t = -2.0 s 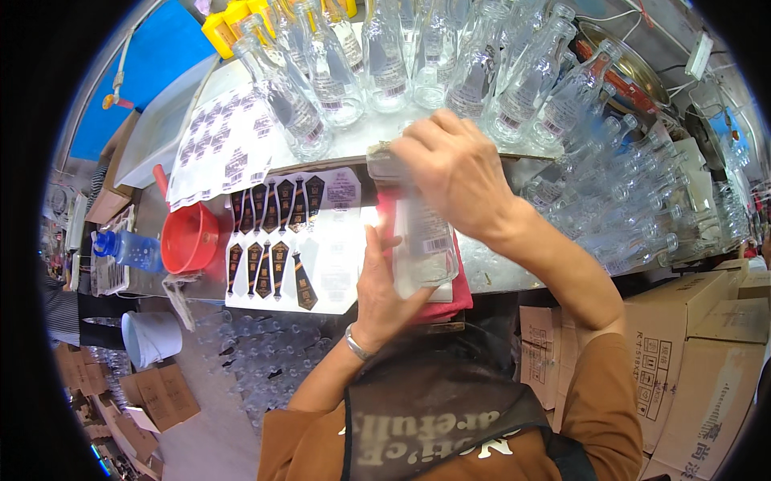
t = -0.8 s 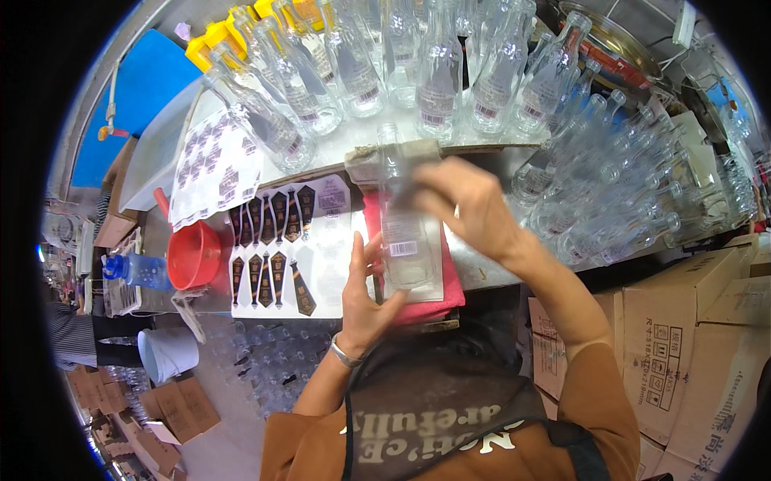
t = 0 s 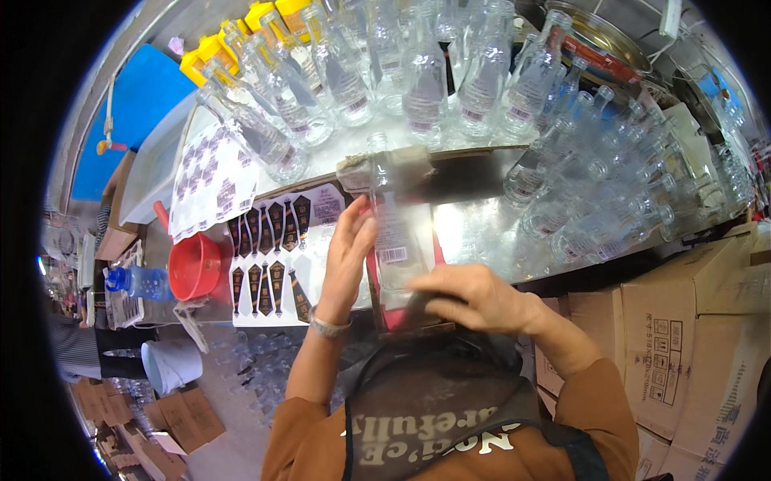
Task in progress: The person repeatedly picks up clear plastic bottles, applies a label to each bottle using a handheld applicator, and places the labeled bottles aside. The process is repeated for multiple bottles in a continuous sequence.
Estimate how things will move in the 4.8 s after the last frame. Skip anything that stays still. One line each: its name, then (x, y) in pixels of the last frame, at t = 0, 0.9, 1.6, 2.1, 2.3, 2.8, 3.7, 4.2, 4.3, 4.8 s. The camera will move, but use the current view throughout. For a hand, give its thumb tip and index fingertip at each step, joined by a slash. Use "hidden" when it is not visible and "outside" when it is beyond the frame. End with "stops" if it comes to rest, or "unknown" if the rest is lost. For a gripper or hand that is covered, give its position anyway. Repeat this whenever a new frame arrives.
clear bottle: (393, 234) (744, 158) (652, 144) hidden hidden hidden hidden hidden hidden hidden
clear bottle: hidden (721, 219) (684, 202) (670, 197) (718, 184) (407, 238) (400, 228) stops
black scraper card: (422, 309) (753, 178) (662, 162) (676, 187) (715, 199) (450, 213) (469, 307) (469, 314) (469, 316) (471, 293)
black necktie-shaped label: (300, 298) (300, 298) (300, 298) (300, 298) (300, 298) (300, 298) (300, 298) (301, 305) (308, 268) (398, 247)
left hand: (378, 227)/(360, 201) (428, 283)/(417, 227) (428, 268)/(434, 227) (427, 276)/(429, 238) (419, 286)/(419, 250) (402, 271)/(399, 205) (372, 299)/(338, 264) (296, 308)/(305, 308) (296, 270)/(308, 269) (404, 280)/(400, 268)

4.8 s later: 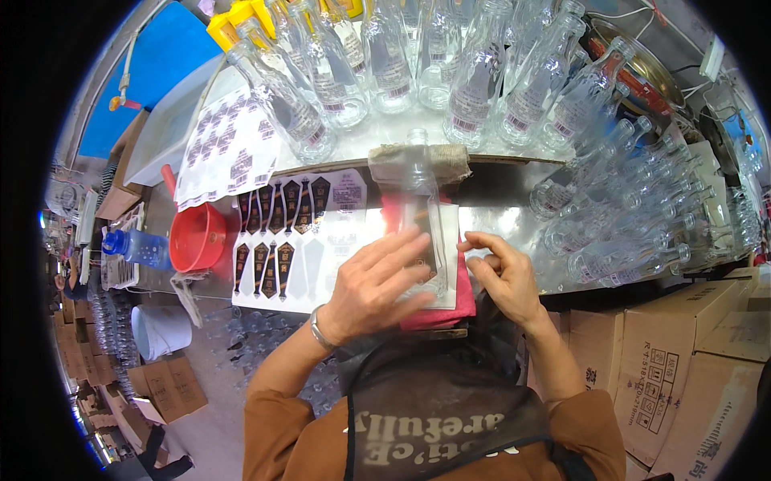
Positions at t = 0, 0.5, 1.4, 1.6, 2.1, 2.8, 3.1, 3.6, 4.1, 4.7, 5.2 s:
black scraper card: (485, 303) (458, 253) (469, 305) (468, 307) (470, 307) (488, 253) (474, 228) (436, 168) (488, 216) (468, 243) (469, 236)
left hand: (422, 283)/(421, 271) (426, 246)/(421, 192) (413, 259)/(399, 212) (414, 258)/(398, 214) (414, 259)/(397, 213) (424, 236)/(411, 185) (424, 235)/(412, 183) (427, 238)/(394, 174) (421, 177)/(414, 201) (409, 186)/(424, 195) (407, 169)/(431, 189)
right hand: (475, 262)/(469, 235) (427, 193)/(436, 196) (437, 258)/(437, 230) (437, 256)/(437, 230) (439, 256)/(437, 230) (506, 208)/(476, 219) (480, 216)/(478, 197) (444, 160)/(433, 138) (486, 173)/(471, 176) (423, 182)/(433, 211) (433, 176)/(428, 207)

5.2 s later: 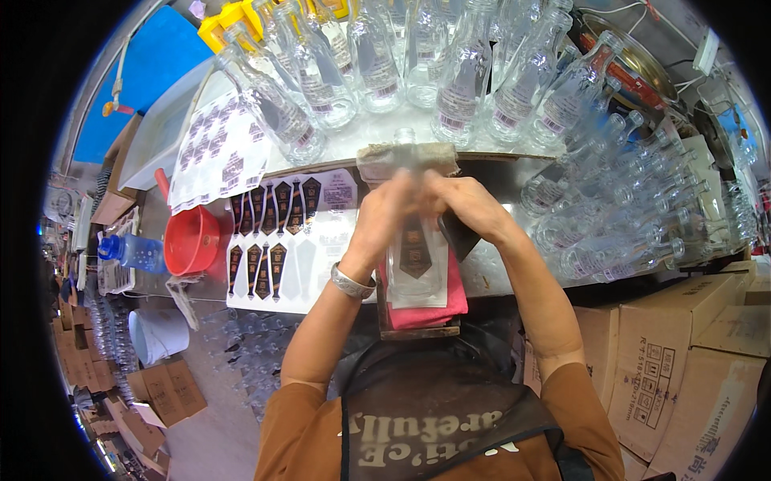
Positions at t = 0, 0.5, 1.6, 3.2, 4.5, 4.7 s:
black scraper card: (459, 234) (423, 179) (424, 287) (477, 254) (414, 215) (414, 301)
left hand: (396, 169)/(421, 188) (420, 245)/(394, 200) (403, 301)/(372, 225) (405, 192)/(394, 183) (410, 301)/(366, 227) (408, 298)/(364, 229)
right hand: (422, 176)/(418, 207) (431, 173)/(415, 149) (451, 296)/(440, 284) (457, 200)/(444, 211) (421, 222)/(408, 207) (420, 306)/(410, 295)

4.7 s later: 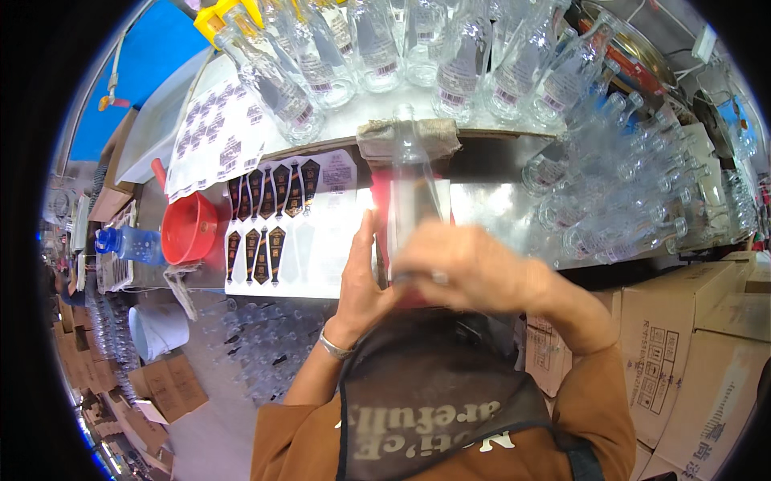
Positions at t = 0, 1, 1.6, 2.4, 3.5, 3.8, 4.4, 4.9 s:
black scraper card: (416, 277) hidden hidden hidden (456, 265) (464, 263) (464, 273) (463, 273)
clear barcode label: (336, 172) (336, 172) (336, 172) (359, 276) (412, 212) stops
left hand: (409, 278)/(363, 207) (407, 266)/(380, 210) (362, 310)/(338, 267) (342, 281)/(345, 272) (410, 229)/(411, 183) (402, 222)/(401, 177) (408, 230)/(408, 185) (406, 229)/(406, 185)
right hand: (422, 282)/(412, 270) (443, 260)/(450, 234) (448, 269)/(454, 227) (435, 266)/(444, 218) (423, 201)/(420, 192) (429, 207)/(428, 194) (425, 223)/(430, 196) (425, 222)/(428, 196)

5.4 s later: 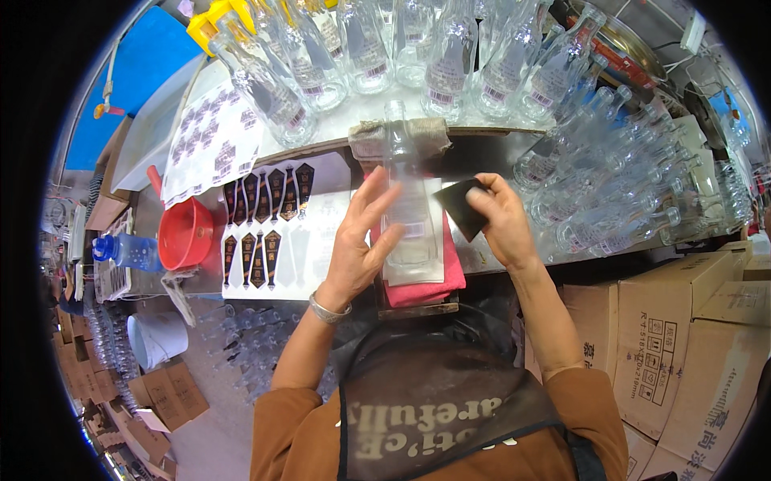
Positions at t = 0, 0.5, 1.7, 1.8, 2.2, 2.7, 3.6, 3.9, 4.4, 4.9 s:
clear bottle: (407, 202) (407, 202) (403, 201) (399, 203) (404, 202) (401, 200) (417, 228) (531, 282) (704, 225) (665, 197)
black scraper card: (463, 207) (405, 154) (425, 185) (410, 265) (416, 148) (410, 253) (462, 215) (597, 214) (711, 222) (669, 194)
clear barcode label: (411, 214) (410, 211) (400, 211) (395, 213) (405, 210) (398, 211) hidden hidden hidden hidden
left hand: (401, 229)/(400, 185) (412, 268)/(375, 197) (396, 268)/(355, 207) (395, 270)/(357, 209) (402, 268)/(361, 208) (404, 268)/(358, 208) (419, 226)/(388, 173) (451, 292)/(417, 204) (437, 269)/(431, 208) (430, 252)/(432, 205)
right hand: (476, 186)/(468, 180) (431, 184)/(424, 166) (438, 200)/(436, 183) (435, 261)/(427, 245) (420, 162)/(420, 144) (425, 243)/(424, 232) (421, 152)/(422, 133) (561, 271)/(582, 230) (732, 189)/(736, 201) (686, 171)/(689, 180)

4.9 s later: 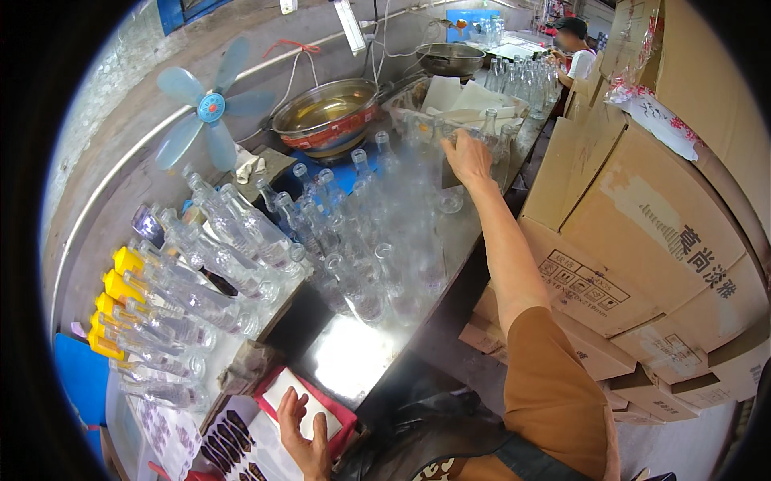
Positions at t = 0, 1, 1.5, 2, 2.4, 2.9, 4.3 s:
clear bottle: hidden (501, 127) (278, 402) (288, 398) (288, 400) (291, 394) (293, 389)
black scraper card: (452, 172) (511, 129) (271, 381) (352, 430) (366, 425) (362, 435) (379, 396)
black necktie-shaped label: (259, 477) (259, 477) (259, 477) (259, 477) (259, 477) (259, 477) (284, 474)
left hand: (318, 416)/(291, 390) (318, 430)/(293, 406) (304, 428)/(261, 392) (304, 423)/(265, 409) (321, 432)/(266, 419) (316, 429)/(284, 411) (331, 473)/(298, 466)
right hand: (441, 141)/(455, 139) (504, 82)/(515, 70) (209, 365)/(212, 343) (313, 412)/(297, 389) (312, 412)/(304, 390) (320, 416)/(298, 386) (340, 368)/(331, 360)

